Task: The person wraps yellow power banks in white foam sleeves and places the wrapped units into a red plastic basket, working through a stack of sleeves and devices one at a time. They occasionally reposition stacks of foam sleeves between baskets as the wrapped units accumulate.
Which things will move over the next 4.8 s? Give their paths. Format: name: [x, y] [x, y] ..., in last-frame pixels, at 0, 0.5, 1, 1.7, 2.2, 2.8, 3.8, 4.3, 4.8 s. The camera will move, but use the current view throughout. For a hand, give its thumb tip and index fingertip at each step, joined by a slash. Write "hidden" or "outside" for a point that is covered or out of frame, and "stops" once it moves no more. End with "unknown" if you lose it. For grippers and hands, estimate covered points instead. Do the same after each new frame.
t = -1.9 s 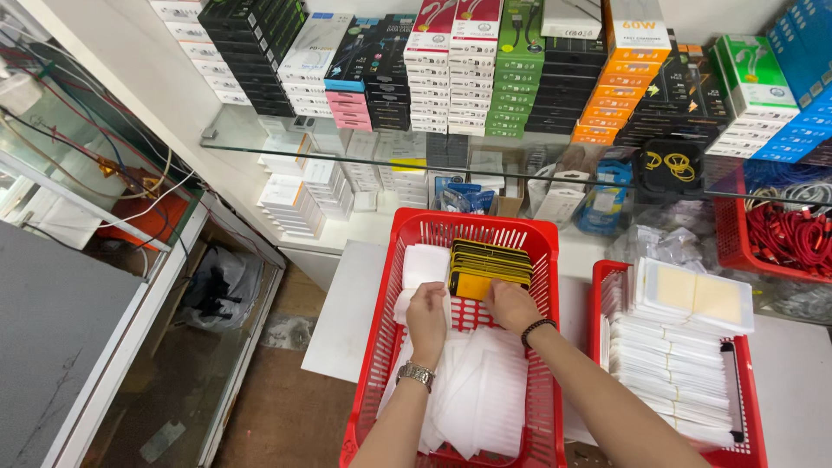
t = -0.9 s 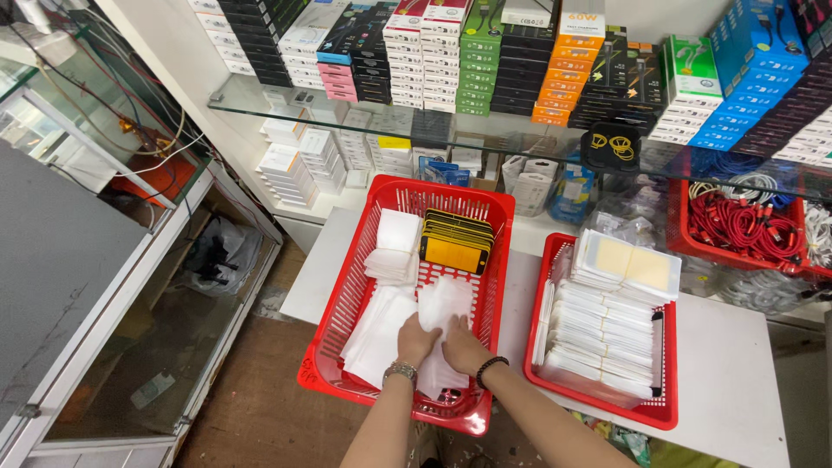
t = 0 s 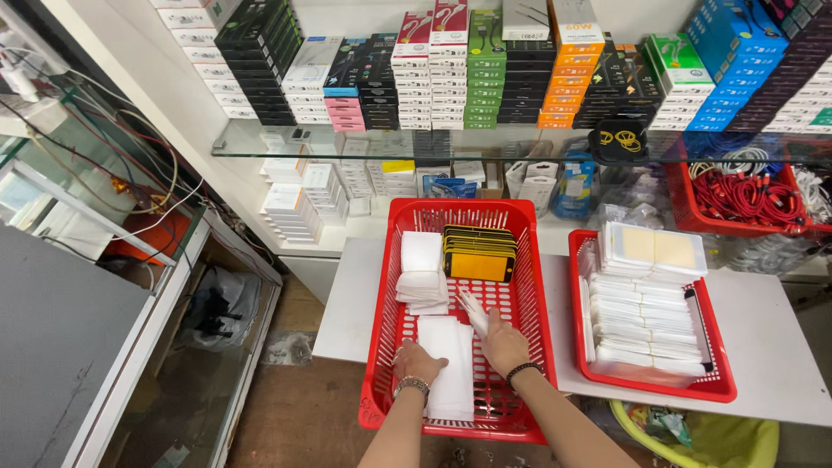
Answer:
stack of white foam sleeves: [449, 361] [459, 362] [454, 361] [479, 305] [461, 307] [445, 312] [564, 235] [603, 201] [612, 183]
left hand: [450, 360]/[406, 341] [437, 316]/[429, 347] [460, 344]/[439, 345] [477, 330]/[463, 280] [476, 332]/[461, 284] [465, 327]/[449, 292] [547, 212]/[532, 210] [584, 192]/[571, 190] [589, 177]/[579, 176]
right hand: [483, 334]/[494, 316] [467, 347]/[476, 348] [460, 348]/[465, 348] [494, 297]/[523, 272] [487, 283]/[497, 265] [447, 306]/[460, 274] [562, 227]/[558, 211] [640, 117]/[640, 113] [640, 104]/[640, 106]

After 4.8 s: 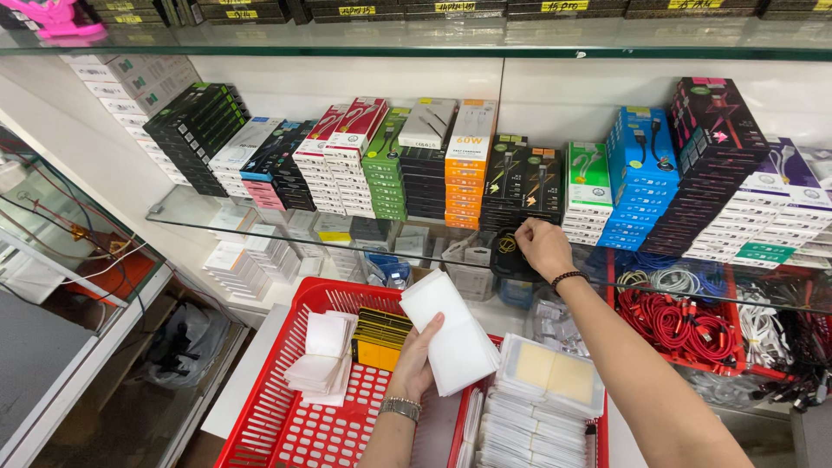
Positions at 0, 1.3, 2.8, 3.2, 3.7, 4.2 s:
stack of white foam sleeves: [450, 331] [391, 436] [282, 400] [269, 350] [284, 356] [278, 353]
yellow rubber band: [508, 242] hidden [294, 393] hidden hidden hidden
left hand: [440, 316]/[445, 307] [409, 405]/[384, 347] [275, 383]/[271, 371] [283, 369]/[289, 343] [303, 362]/[305, 336] [308, 352]/[305, 330]
right hand: [520, 234]/[523, 235] [385, 445]/[367, 413] [293, 399]/[312, 386] [278, 364]/[286, 332] [318, 361]/[326, 366] [335, 359]/[336, 363]

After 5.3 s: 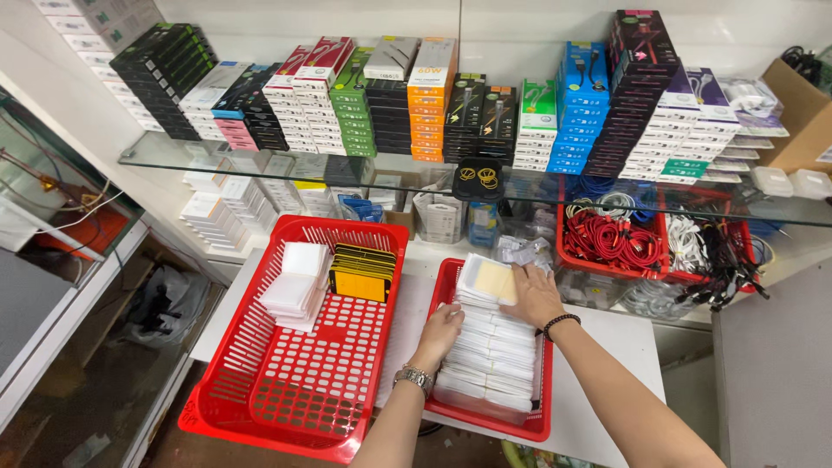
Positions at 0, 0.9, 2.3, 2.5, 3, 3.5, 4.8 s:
bundle of sleeved screen protectors: [465, 309] [451, 329] [421, 304] [429, 298] [451, 307] [448, 310] [455, 347]
yellow rubber band: hidden [449, 324] [450, 334] [464, 344] [484, 190] [479, 176] hidden
white foam sleeve: hidden hidden hidden hidden [463, 301] [460, 298] [515, 327]
yellow and black screen protector: hidden hidden hidden hidden [462, 302] [460, 299] [514, 326]
left hand: [466, 310]/[462, 303] [448, 295]/[470, 307] [417, 275]/[443, 285] [407, 273]/[433, 274] [450, 288]/[468, 286] [435, 274]/[456, 278] [454, 321]/[421, 305]
right hand: [501, 310]/[515, 261] [453, 329]/[460, 331] [454, 345]/[457, 345] [474, 353]/[476, 355] [485, 183]/[487, 180] [455, 286]/[463, 275] [518, 321]/[513, 314]

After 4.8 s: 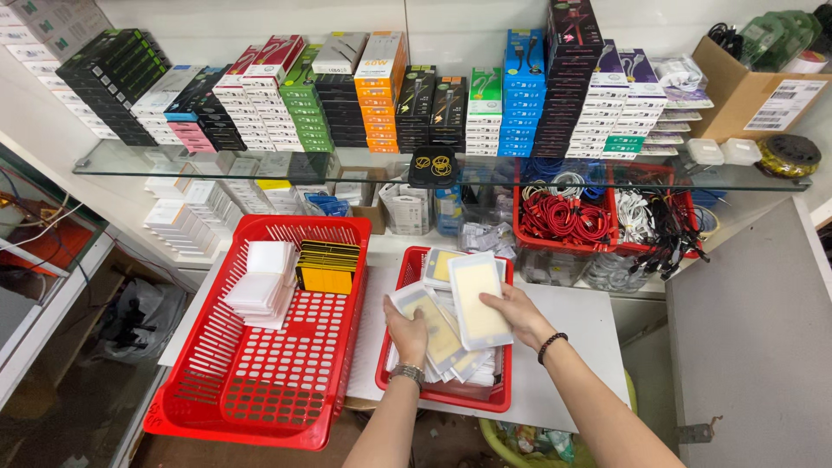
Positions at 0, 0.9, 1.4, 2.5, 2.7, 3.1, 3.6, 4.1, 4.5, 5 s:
bundle of sleeved screen protectors: [432, 331] [462, 344] [462, 344] [462, 344] [444, 341] [413, 331] [387, 323] [360, 337] [314, 320] [314, 320]
white foam sleeve: [478, 302] [439, 318] [362, 320] [248, 363] stops
yellow and black screen protector: [478, 302] [450, 287] [478, 271] [478, 300] [461, 322] stops
white foam sleeve: hidden hidden [451, 335] [451, 335] [438, 326] [406, 326] [392, 323] [392, 298] [390, 313] [372, 325]
yellow and black screen protector: hidden hidden [451, 335] [451, 335] [439, 326] [408, 326] [394, 324] [397, 301] [399, 304] [454, 259]
left hand: [421, 301]/[389, 288] [448, 298]/[449, 299] [389, 296]/[388, 295] [379, 294]/[366, 288] [415, 322]/[381, 285] [402, 309]/[375, 280] [388, 308]/[369, 289] [388, 271]/[394, 271] [403, 289]/[404, 290] [397, 300]/[397, 301]
right hand: [481, 296]/[477, 291] [460, 280]/[457, 273] [514, 257]/[514, 253] [510, 292]/[513, 288] [488, 296]/[482, 292] [503, 303]/[503, 301] [495, 326]/[518, 312] [406, 320]/[404, 313] [421, 273]/[420, 266] [492, 233]/[493, 237]

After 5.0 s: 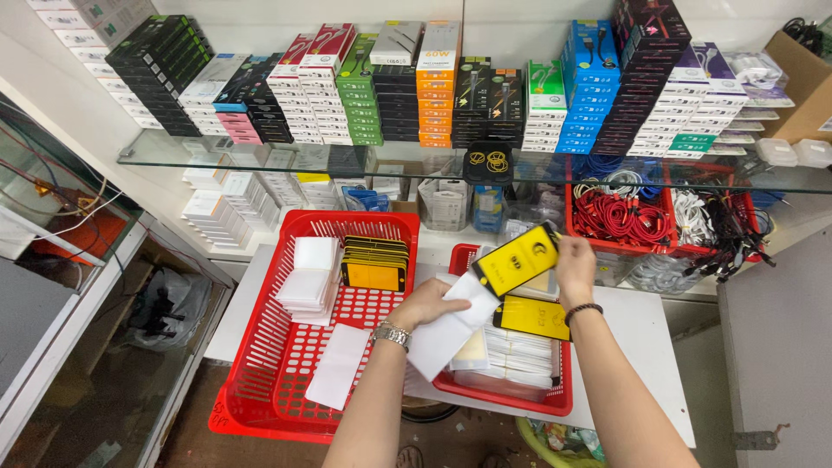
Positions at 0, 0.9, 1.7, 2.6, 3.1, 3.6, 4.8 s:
white foam sleeve: [449, 328] [361, 328] [353, 370] stops
yellow and black screen protector: [517, 259] [534, 319] [541, 322] [541, 322] hidden hidden hidden
white foam sleeve: hidden [463, 328] [471, 299] [456, 335] [370, 315] [384, 337] [384, 337]
yellow and black screen protector: hidden [463, 328] [472, 301] [545, 300] [526, 320] stops
left hand: [468, 302]/[465, 302] [363, 300]/[349, 289] [473, 271]/[476, 264] [478, 323]/[469, 316] [377, 284]/[351, 277] [418, 291]/[399, 270] [425, 302]/[412, 271]
right hand: [564, 234]/[562, 238] [486, 323]/[502, 315] [482, 323]/[477, 312] [586, 289]/[579, 288] [541, 322]/[559, 308] [536, 323]/[554, 308] [527, 320]/[541, 301]

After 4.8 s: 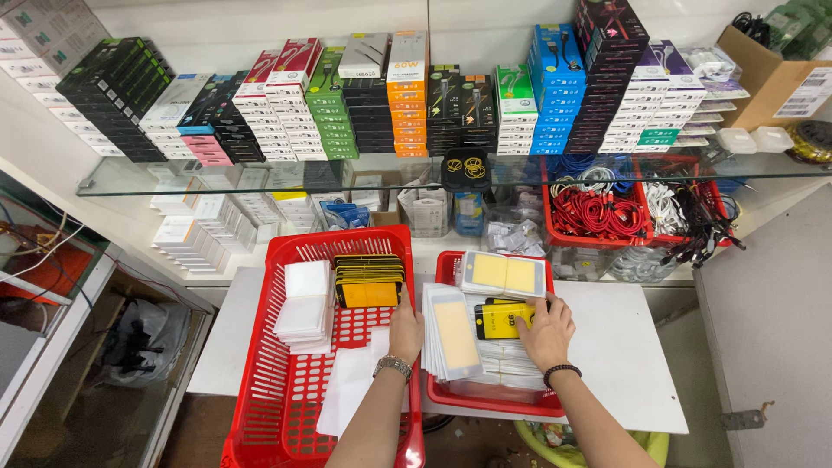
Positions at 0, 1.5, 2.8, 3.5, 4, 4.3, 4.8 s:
white foam sleeve: [454, 334] [459, 330] [468, 335] [390, 371] [391, 353] stops
yellow and black screen protector: [454, 334] [458, 330] [531, 288] [517, 319] [524, 321] stops
white foam sleeve: hidden hidden hidden [459, 341] [460, 329] [469, 316] [471, 309]
yellow and black screen protector: hidden hidden hidden [459, 341] [460, 329] [469, 319] [472, 303]
left hand: [415, 312]/[400, 282] [441, 318]/[424, 307] [486, 317]/[483, 314] [384, 334]/[345, 306] [459, 329]/[446, 302] [461, 298]/[428, 273] [475, 288]/[478, 287]
right hand: [518, 321]/[530, 301] [461, 323]/[470, 321] [575, 272]/[566, 272] [534, 326]/[545, 311] [458, 343]/[483, 327] [476, 323]/[475, 312] [483, 317]/[481, 302]

